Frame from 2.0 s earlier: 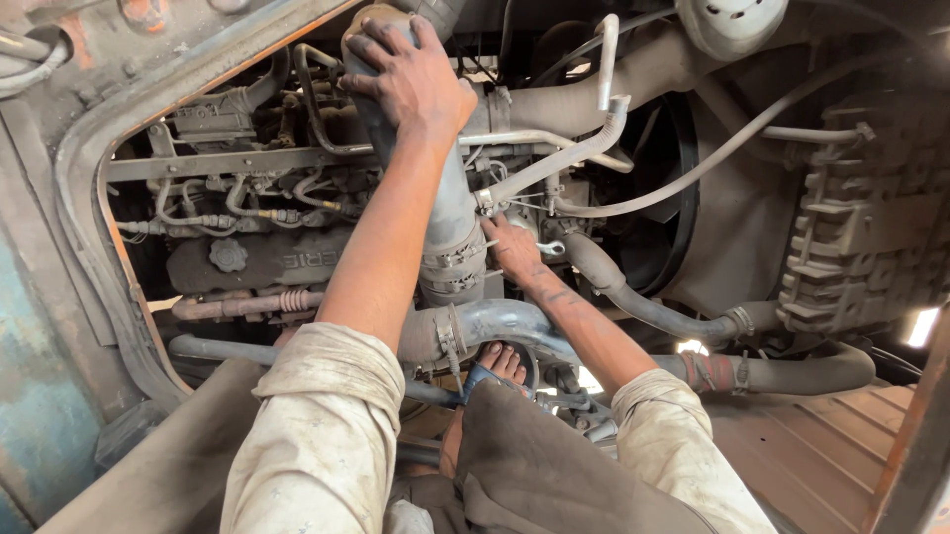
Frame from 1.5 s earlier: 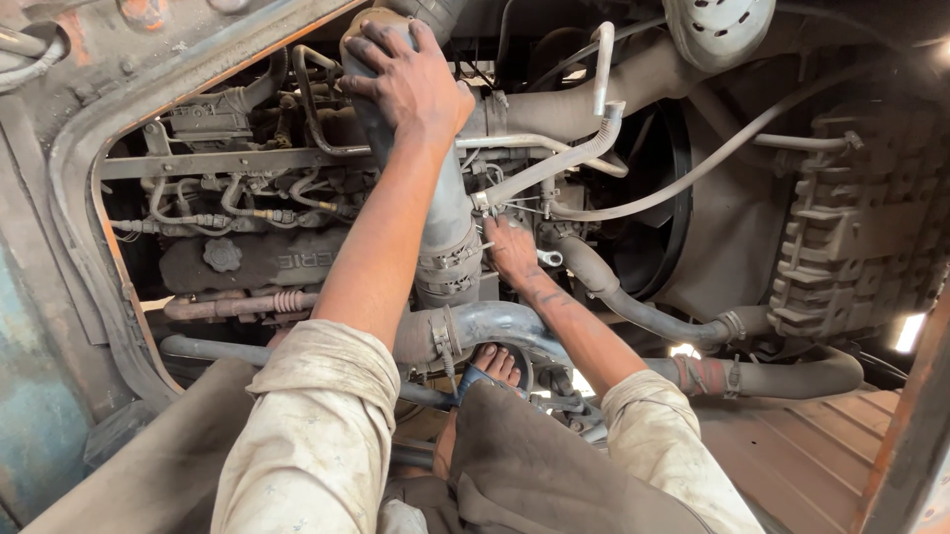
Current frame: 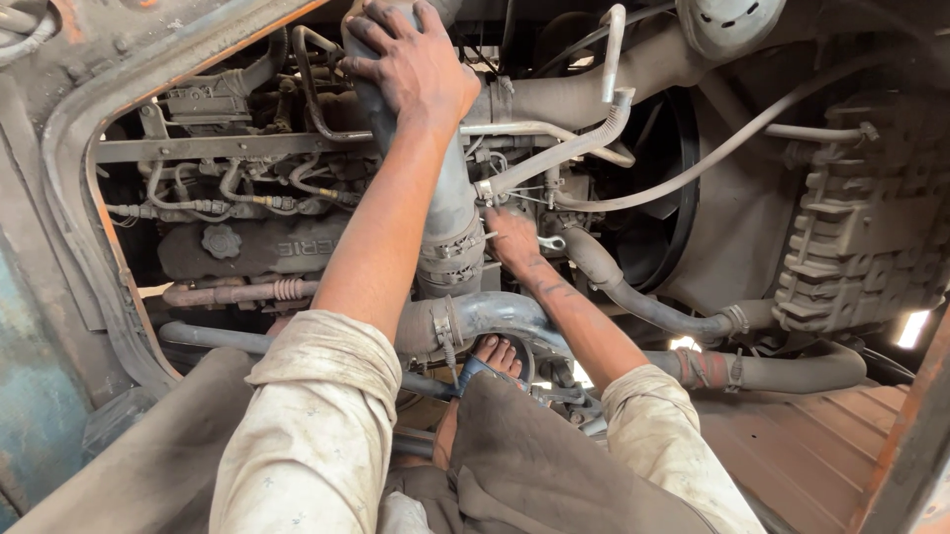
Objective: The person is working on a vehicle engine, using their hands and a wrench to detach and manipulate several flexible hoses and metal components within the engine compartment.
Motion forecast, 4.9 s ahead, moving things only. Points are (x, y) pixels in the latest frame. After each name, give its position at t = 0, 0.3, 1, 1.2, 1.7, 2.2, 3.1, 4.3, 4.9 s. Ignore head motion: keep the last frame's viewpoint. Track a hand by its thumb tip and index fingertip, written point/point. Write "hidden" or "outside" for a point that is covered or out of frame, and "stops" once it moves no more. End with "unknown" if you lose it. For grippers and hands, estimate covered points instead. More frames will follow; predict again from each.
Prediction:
right hand: (489, 231)/(487, 214) (491, 231)/(488, 216) (490, 240)/(498, 218) (486, 240)/(495, 233) (493, 236)/(488, 220) (500, 241)/(483, 219) (493, 239)/(486, 220) (493, 239)/(482, 209) (494, 234)/(475, 207)

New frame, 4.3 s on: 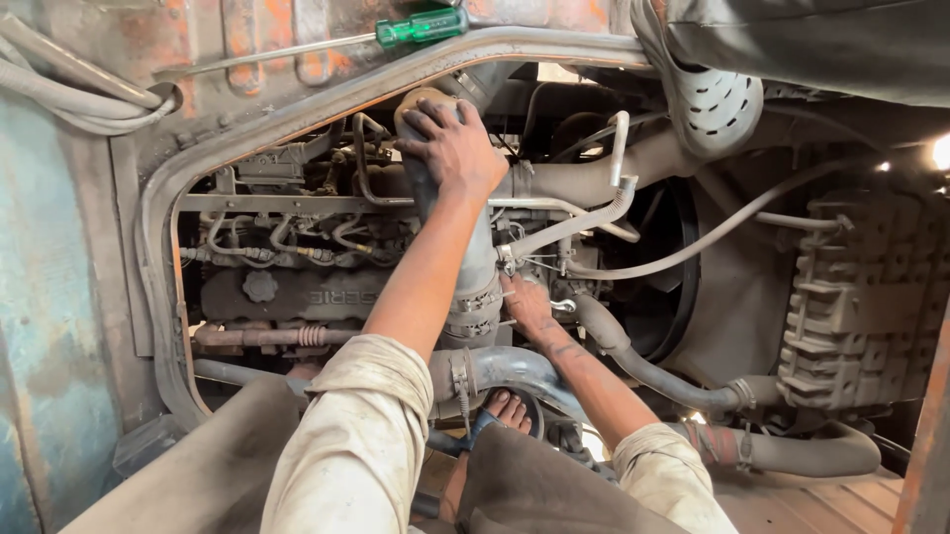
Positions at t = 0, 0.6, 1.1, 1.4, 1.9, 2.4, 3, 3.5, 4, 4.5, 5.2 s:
silver ring wrench: (542, 306) (539, 298) (530, 302) (532, 301) (522, 296) (525, 300) (521, 298) (614, 301) (638, 327) (642, 322) (650, 322)
small metal bolt: hidden hidden hidden hidden hidden hidden hidden hidden (617, 313) (632, 302) (641, 304)
left hand: (493, 153)/(455, 100) (492, 150)/(456, 97) (496, 152)/(460, 105) (493, 149)/(459, 98) (495, 151)/(462, 98) (501, 150)/(468, 96) (508, 142)/(471, 95) (616, 294)/(613, 279) (614, 300)/(618, 296) (624, 302)/(627, 286) (635, 307)/(646, 292)
right hand: (509, 300)/(501, 272) (511, 295)/(495, 269) (507, 301)/(495, 272) (503, 300)/(494, 275) (497, 298)/(493, 269) (509, 304)/(514, 287) (507, 307)/(504, 278) (604, 301)/(599, 303) (623, 315)/(622, 297) (641, 305)/(626, 304) (654, 305)/(634, 306)

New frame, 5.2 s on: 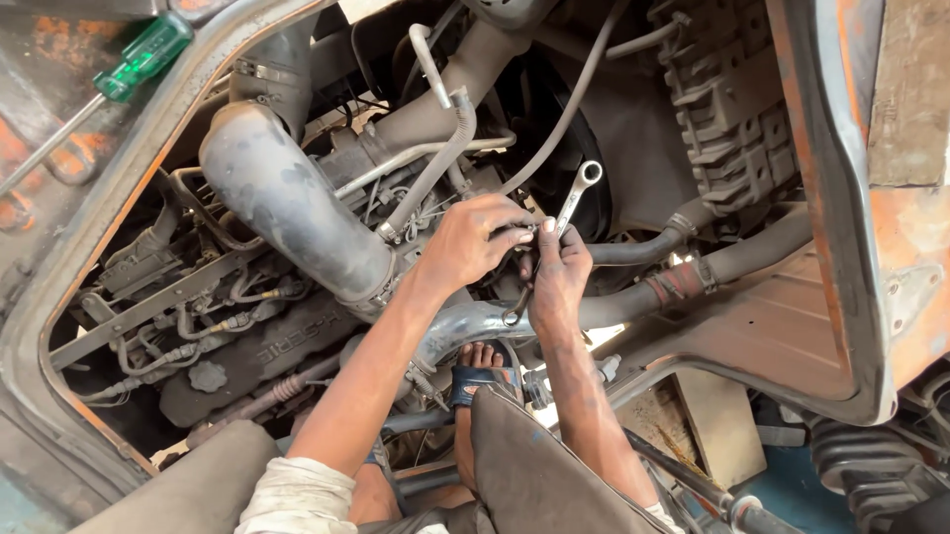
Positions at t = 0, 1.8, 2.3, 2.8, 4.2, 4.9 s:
silver ring wrench: (555, 237) (672, 52) hidden hidden hidden hidden
large grey intake pipe with attached hose: (307, 212) (307, 212) (307, 212) (307, 212) (324, 247) (328, 241)
left hand: (527, 235)/(530, 214) (344, 291)/(343, 232) (331, 308)/(317, 256) (337, 342)/(314, 315) (408, 293)/(367, 261) (410, 283)/(366, 257)
right hand: (549, 219)/(533, 230) outside unknown

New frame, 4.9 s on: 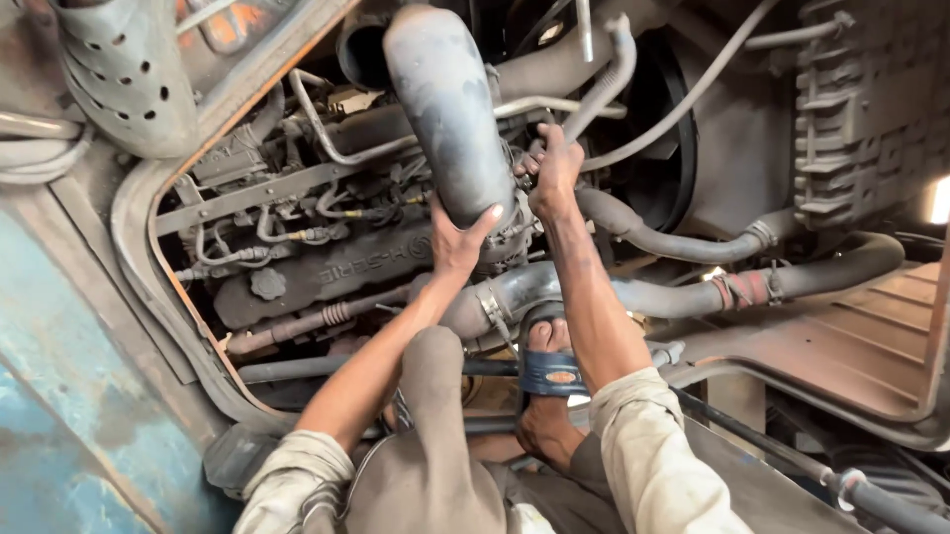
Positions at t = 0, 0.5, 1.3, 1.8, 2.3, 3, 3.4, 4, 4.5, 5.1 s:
large grey intake pipe with attached hose: (457, 136) (446, 126) (392, 136) (401, 127) (414, 127) (414, 115) (386, 116) (408, 81) (388, 68) (394, 53)
left hand: (493, 212)/(445, 179) (484, 217)/(440, 174) (334, 158)/(369, 130) (437, 201)/(388, 173) (462, 199)/(401, 183) (467, 186)/(398, 168) (453, 209)/(404, 175) (448, 163)/(432, 134) (429, 154)/(376, 120) (422, 146)/(399, 92)
right hand: (540, 122)/(545, 141) (543, 124)/(541, 145) (484, 101)/(482, 124) (499, 101)/(495, 126) (505, 120)/(509, 133) (509, 110)/(508, 129) (484, 125)/(488, 125) (504, 81)/(507, 81) (446, 137)/(467, 124) (441, 142)/(458, 129)

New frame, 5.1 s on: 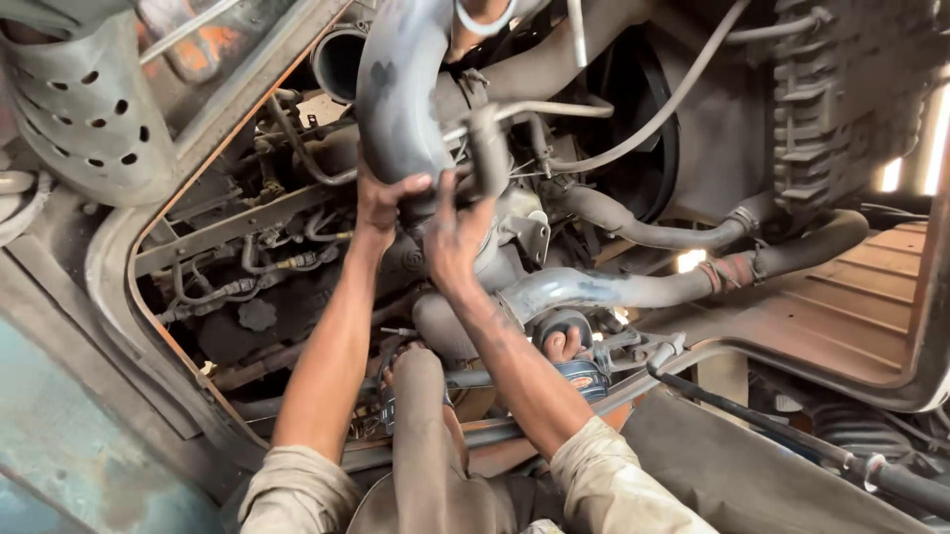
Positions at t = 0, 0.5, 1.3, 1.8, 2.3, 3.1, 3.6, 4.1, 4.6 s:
large grey intake pipe with attached hose: (401, 101) (417, 75) (437, 99) hidden hidden hidden hidden hidden hidden
left hand: (423, 183)/(390, 125) (412, 164)/(389, 63) (436, 214)/(445, 182) (501, 148)/(505, 85) (376, 327)/(356, 297) (298, 374)/(270, 353) (404, 285)/(383, 260) (391, 302)/(374, 280) (393, 326)/(373, 302)
right hand: (445, 178)/(460, 163) (433, 227)/(450, 196) (337, 133)/(323, 83) unknown

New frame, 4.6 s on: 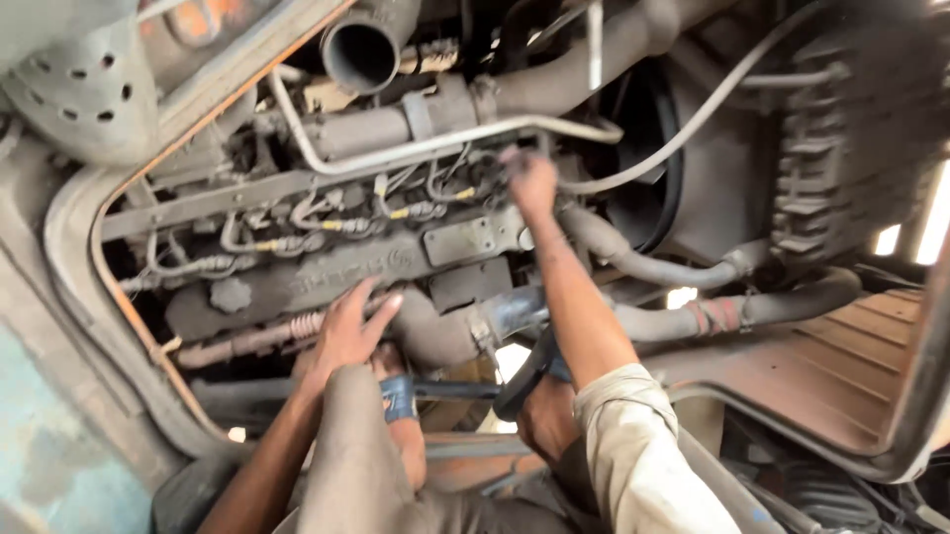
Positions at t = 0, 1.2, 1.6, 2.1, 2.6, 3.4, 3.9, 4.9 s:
left hand: (391, 298)/(373, 272) (417, 294)/(405, 269) (405, 292)/(398, 271) (384, 291)/(379, 270) (485, 175)/(515, 151) (497, 166)/(500, 163) (513, 156)/(509, 156) (495, 168)/(502, 158)
right hand: (509, 148)/(519, 146) (507, 175)/(508, 166) (525, 167)/(521, 169) (539, 152)/(535, 152) (527, 159)/(523, 157) (535, 156)/(529, 160) (533, 152)/(528, 156) (509, 161)/(509, 157)

